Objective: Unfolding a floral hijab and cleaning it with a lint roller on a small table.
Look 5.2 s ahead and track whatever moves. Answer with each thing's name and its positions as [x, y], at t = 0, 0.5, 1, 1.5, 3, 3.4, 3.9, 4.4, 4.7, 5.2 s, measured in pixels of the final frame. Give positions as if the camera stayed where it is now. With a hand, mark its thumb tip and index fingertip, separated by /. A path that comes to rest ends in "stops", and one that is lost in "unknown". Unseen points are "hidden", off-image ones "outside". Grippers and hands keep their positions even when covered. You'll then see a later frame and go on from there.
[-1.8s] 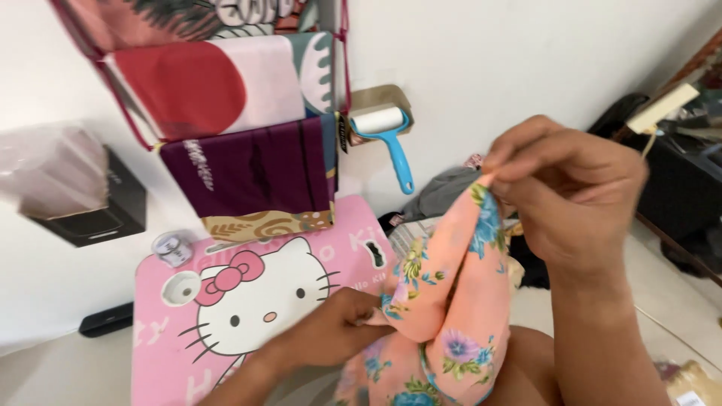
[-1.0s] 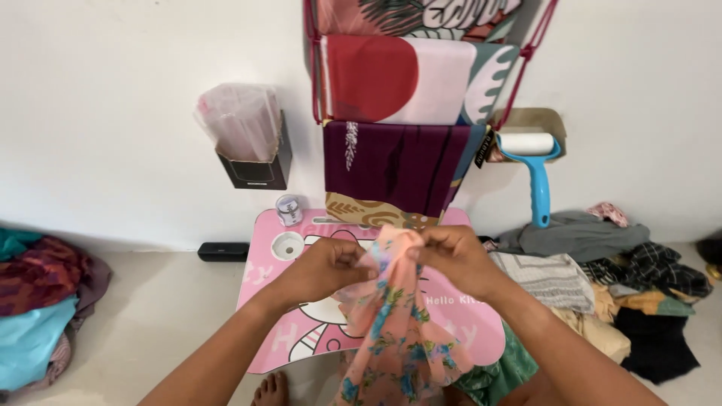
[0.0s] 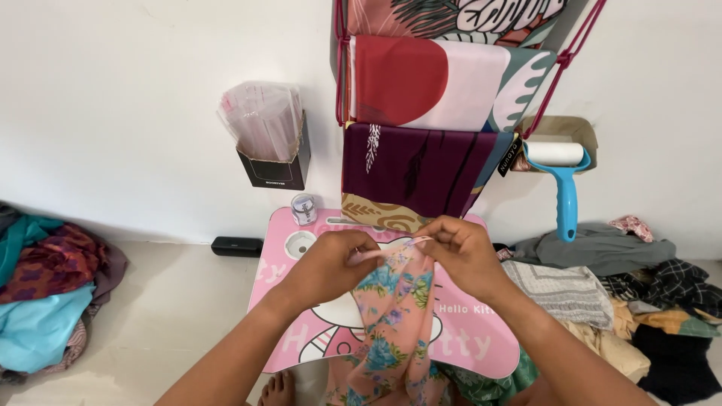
peach floral hijab: [389, 327] [387, 325] [387, 337] [387, 343] [397, 345] [438, 312] [399, 355] [414, 306] [401, 302] [398, 311]
left hand: [373, 266]/[375, 258] [377, 240]/[383, 226] [403, 254]/[411, 243] [410, 262]/[407, 255] [402, 291]/[397, 283] [366, 287]/[376, 292] [406, 275]/[410, 277] [332, 275]/[336, 264] [270, 269]/[274, 260] [343, 279]/[334, 297]
right hand: [421, 243]/[414, 235] [420, 280]/[415, 275] [403, 268]/[411, 253] [398, 280]/[410, 257] [424, 292]/[423, 291] [523, 216]/[526, 225] [416, 291]/[411, 294] [546, 197]/[542, 196] [561, 189]/[556, 193] [453, 218]/[456, 217]

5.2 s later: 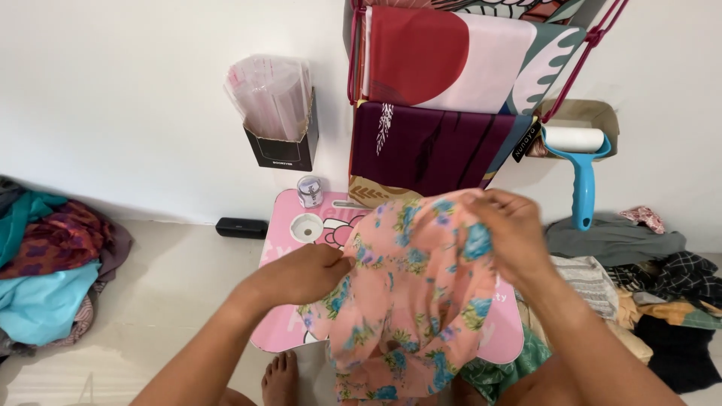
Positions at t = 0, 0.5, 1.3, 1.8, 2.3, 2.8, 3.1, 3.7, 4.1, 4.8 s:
peach floral hijab: [406, 295] [390, 310] [394, 317] [396, 321] [396, 329] [398, 333] [395, 333] [395, 326] [423, 309] [412, 328]
left hand: [351, 261]/[340, 279] [355, 225]/[377, 211] [363, 230]/[380, 212] [413, 273]/[386, 215] [419, 287]/[409, 282] [413, 270]/[402, 268] [415, 272]/[403, 271] [399, 286]/[377, 288] [322, 300]/[293, 292] [14, 241]/[58, 266]
right hand: [467, 202]/[470, 201] [417, 229]/[414, 216] [404, 247]/[398, 230] [425, 262]/[420, 261] [431, 275]/[428, 275] [431, 269]/[435, 263] [432, 266]/[435, 257] [457, 260]/[463, 249] [595, 222]/[610, 216] outside

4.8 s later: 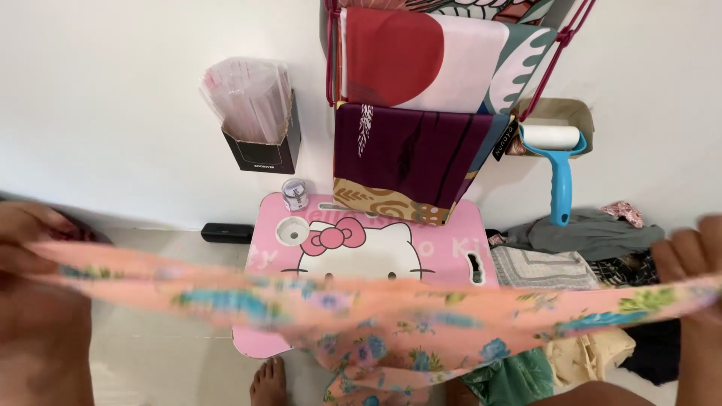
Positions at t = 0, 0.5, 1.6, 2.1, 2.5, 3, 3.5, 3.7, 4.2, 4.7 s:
peach floral hijab: [389, 321] [357, 306] [349, 329] [348, 334] [345, 339] [314, 289] [318, 284] [323, 284] stops
left hand: outside/[37, 276] [198, 246]/[157, 265] [375, 237]/[379, 232] [380, 236]/[381, 227] [337, 261]/[337, 253] [161, 175]/[154, 170] [156, 176]/[158, 176] [165, 175]/[159, 172] [141, 180]/[138, 183] [151, 172]/[153, 173]
right hand: [708, 302]/outside [513, 221]/[515, 204] [389, 283]/[392, 270] [375, 285]/[374, 277] [393, 307]/[380, 299] [433, 275]/[415, 264] [429, 268]/[421, 263] [434, 265]/[428, 263] [433, 262]/[433, 259] [433, 255]/[430, 252]

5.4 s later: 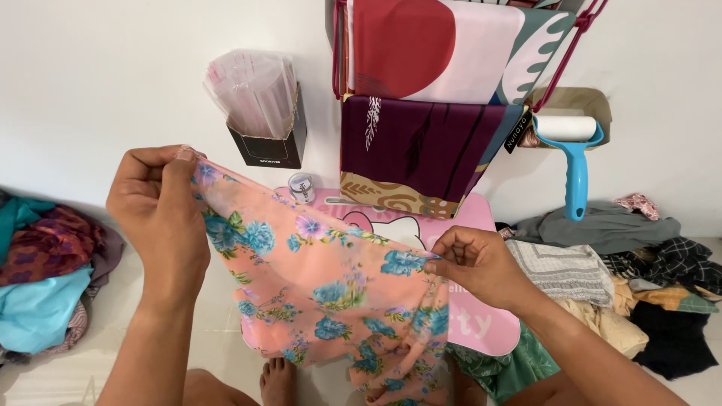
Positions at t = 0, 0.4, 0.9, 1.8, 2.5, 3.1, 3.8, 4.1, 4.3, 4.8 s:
peach floral hijab: [333, 293] [333, 289] [333, 292] [330, 294] [333, 294] [355, 308] [381, 338] [389, 356] [385, 352] [344, 323]
left hand: [181, 157]/[183, 156] [190, 159]/[192, 155] [200, 161]/[200, 160] [212, 163]/[213, 160] [194, 167]/[191, 163] [321, 225]/[312, 195] [404, 271]/[404, 266] [426, 297]/[425, 298] [427, 302]/[424, 294] [236, 258]/[249, 257]
right hand: [431, 268]/[436, 260] [434, 260]/[429, 266] [425, 267]/[427, 267] [424, 286]/[418, 279] [429, 279]/[430, 277] [440, 264]/[433, 258] [430, 281]/[419, 278] [420, 313]/[415, 296] [417, 311]/[415, 299] [458, 323]/[441, 317]

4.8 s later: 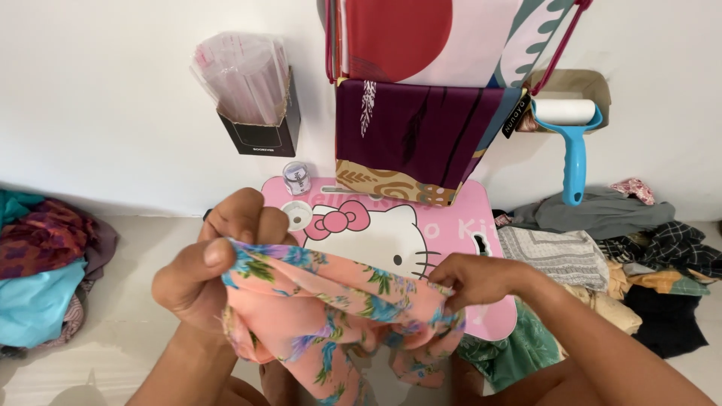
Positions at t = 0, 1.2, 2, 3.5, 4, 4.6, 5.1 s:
peach floral hijab: [338, 314] [369, 313] [371, 316] [368, 317] [366, 320] stops
left hand: [221, 249]/[234, 248] [380, 239]/[383, 235] [384, 238]/[387, 231] [388, 234]/[388, 233] [378, 230]/[383, 227] [394, 242]/[396, 240] [379, 233]/[384, 231]
right hand: [454, 311]/[437, 306] [427, 270]/[432, 252] [410, 265]/[401, 261] [390, 276]/[389, 255] [389, 270]/[402, 269] [387, 267]/[397, 264] [394, 262]/[404, 267]

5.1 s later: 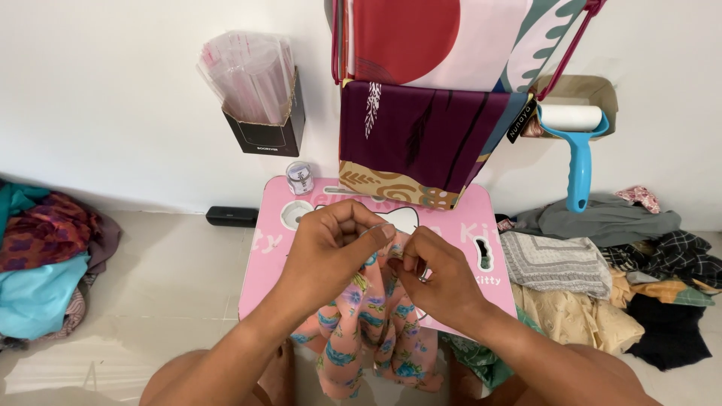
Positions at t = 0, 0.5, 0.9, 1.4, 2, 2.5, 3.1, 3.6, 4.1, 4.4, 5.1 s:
peach floral hijab: [367, 325] [367, 336] [368, 336] [356, 308] [279, 305] [328, 278] [332, 279] [339, 276] [441, 290] [442, 310] [399, 297]
left hand: [382, 233]/[387, 231] [407, 250]/[408, 248] [403, 253]/[405, 249] [284, 259]/[288, 245] outside [34, 172]/[30, 180] [31, 167]/[29, 177] [42, 173]/[51, 177] [254, 332]/[248, 329] [419, 305]/[421, 268] [392, 233]/[402, 237]
right hand: [396, 262]/[406, 268] [390, 271]/[383, 273] [397, 259]/[397, 270] [417, 278]/[415, 264] [502, 277]/[489, 266] [557, 246]/[545, 232] [567, 229]/[561, 217] [578, 218]/[575, 206] [580, 230]/[575, 225] [498, 267]/[492, 259] [456, 240]/[439, 230]

